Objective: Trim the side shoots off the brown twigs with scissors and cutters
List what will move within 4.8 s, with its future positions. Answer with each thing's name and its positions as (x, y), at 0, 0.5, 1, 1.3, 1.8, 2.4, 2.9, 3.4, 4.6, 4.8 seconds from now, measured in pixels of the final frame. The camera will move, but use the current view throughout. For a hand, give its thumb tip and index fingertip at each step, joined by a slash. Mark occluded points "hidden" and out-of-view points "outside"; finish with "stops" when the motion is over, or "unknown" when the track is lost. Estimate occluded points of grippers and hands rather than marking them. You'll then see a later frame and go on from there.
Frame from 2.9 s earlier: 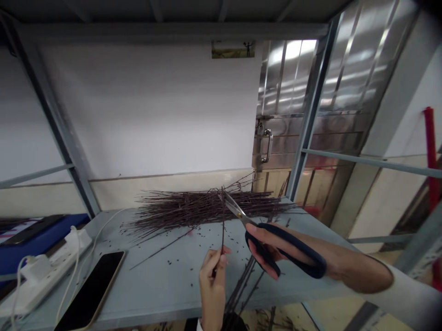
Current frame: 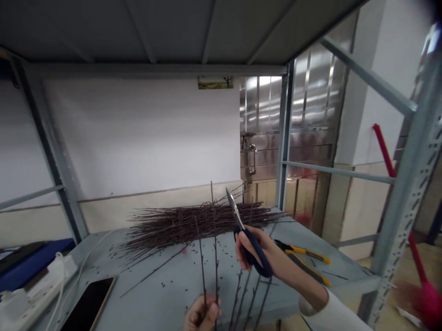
dark blue-handled scissors: (247, 238) (246, 250) (244, 263) (238, 271) (246, 245) (238, 250) (239, 252) (239, 257) (246, 246) (247, 246)
forked brown twig: hidden hidden hidden (211, 288) (207, 288) (211, 291) (211, 293) (211, 293) (200, 277) (203, 278)
right hand: (238, 233)/(240, 249) (244, 243)/(230, 261) (238, 253)/(236, 290) (232, 265)/(230, 298) (239, 232)/(233, 269) (231, 235)/(233, 277) (232, 238)/(234, 277) (225, 245)/(234, 275) (249, 247)/(247, 239) (251, 248)/(251, 243)

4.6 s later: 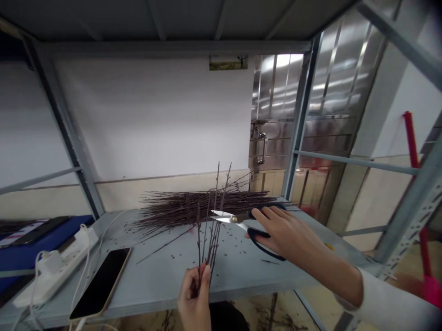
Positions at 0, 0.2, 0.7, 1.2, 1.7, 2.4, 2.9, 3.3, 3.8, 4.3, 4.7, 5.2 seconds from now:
dark blue-handled scissors: (252, 226) (253, 226) (262, 232) (248, 270) (242, 294) (231, 293) (242, 276) (249, 265) (240, 246) (239, 233) (234, 228) (244, 236)
left hand: (209, 268)/(207, 278) (209, 269)/(207, 280) (207, 265)/(205, 265) (210, 261)/(204, 258) (210, 256)/(207, 261) (214, 258)/(211, 266) (214, 257)/(212, 263) (209, 254)/(204, 261) (209, 252)/(204, 257) (212, 252)/(209, 254) (219, 256)/(206, 251) (217, 255)/(205, 254)
right hand: (255, 228)/(254, 220) (256, 228)/(257, 224) (250, 235)/(270, 239) (239, 264)/(243, 285) (230, 282)/(238, 321) (215, 290)/(222, 308) unknown

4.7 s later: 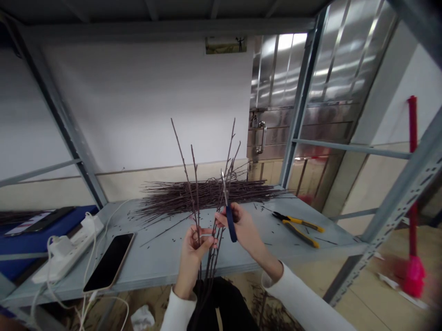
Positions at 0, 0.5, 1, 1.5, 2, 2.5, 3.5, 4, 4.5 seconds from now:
dark blue-handled scissors: (229, 211) (238, 219) (244, 232) (251, 225) (252, 223) (248, 231) (247, 239) (248, 239) (266, 216)
left hand: (214, 236)/(203, 233) (213, 236)/(201, 236) (214, 237)/(202, 237) (216, 237)/(202, 235) (217, 238)/(201, 234) (214, 233)/(202, 233) (207, 227)/(202, 229) (208, 229)/(203, 231) (212, 229)/(203, 229)
right hand: (215, 214)/(224, 215) (228, 220)/(235, 224) (236, 236)/(241, 224) (247, 229)/(250, 220) (247, 227)/(251, 219) (246, 238)/(248, 223) (242, 246)/(246, 234) (245, 245)/(250, 238) (256, 219)/(269, 217)

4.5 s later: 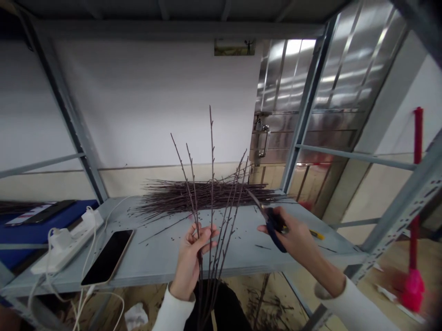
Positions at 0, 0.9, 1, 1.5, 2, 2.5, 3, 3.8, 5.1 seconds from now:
dark blue-handled scissors: (268, 220) (255, 205) (255, 206) (256, 205) (267, 219) (225, 241) (226, 237) (237, 248) (243, 255)
forked brown twig: (211, 224) (212, 225) (212, 225) (213, 224) (207, 223) (201, 229) (201, 245) (206, 247) (205, 248)
left hand: (213, 230)/(204, 229) (216, 233)/(206, 231) (216, 232)/(205, 231) (216, 233)/(206, 233) (209, 227)/(202, 226) (200, 224)/(195, 218) (203, 263)/(202, 257) (209, 262)/(205, 257) (211, 259)/(206, 257)
right hand: (258, 221)/(271, 221) (250, 211)/(255, 199) (252, 210)/(255, 198) (261, 208)/(260, 202) (250, 219)/(261, 223) (205, 243)/(216, 245) (206, 240)/(216, 241) (226, 250)/(230, 253) (241, 259)/(244, 251)

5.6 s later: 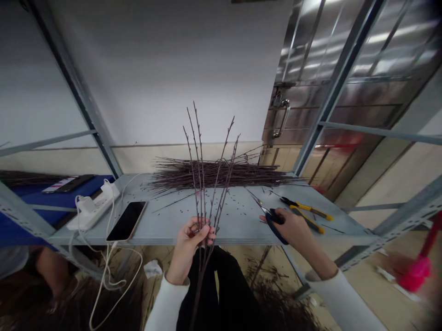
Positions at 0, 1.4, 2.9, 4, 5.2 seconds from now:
yellow-handled cutters: (305, 211) (305, 211) (305, 211) (305, 211) (307, 236)
forked brown twig: (208, 215) (201, 223) (211, 234) (213, 238) (200, 228)
left hand: (212, 226)/(207, 224) (198, 242)/(199, 239) (224, 228)/(223, 229) (225, 242)/(226, 246) (214, 220)/(211, 223)
right hand: (262, 214)/(273, 222) (209, 225)/(206, 221) (206, 284)/(200, 276) (295, 213)/(298, 206) (318, 230)/(304, 223)

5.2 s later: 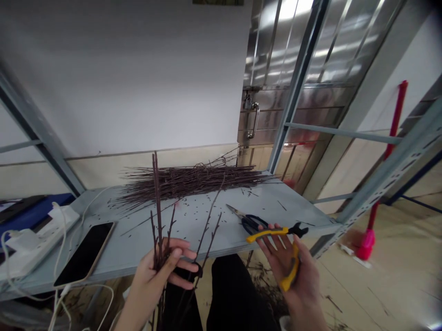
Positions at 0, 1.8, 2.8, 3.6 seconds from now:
yellow-handled cutters: (285, 247) (215, 274) (253, 257) (267, 262)
forked brown twig: (169, 257) (191, 252) (183, 262) (184, 265)
left hand: (185, 247)/(185, 247) (205, 256)/(202, 251) (198, 264)/(194, 272) (201, 267)/(197, 274)
right hand: (294, 234)/(281, 228) (205, 267)/(201, 247) (252, 258)/(234, 240) (257, 285)/(244, 246)

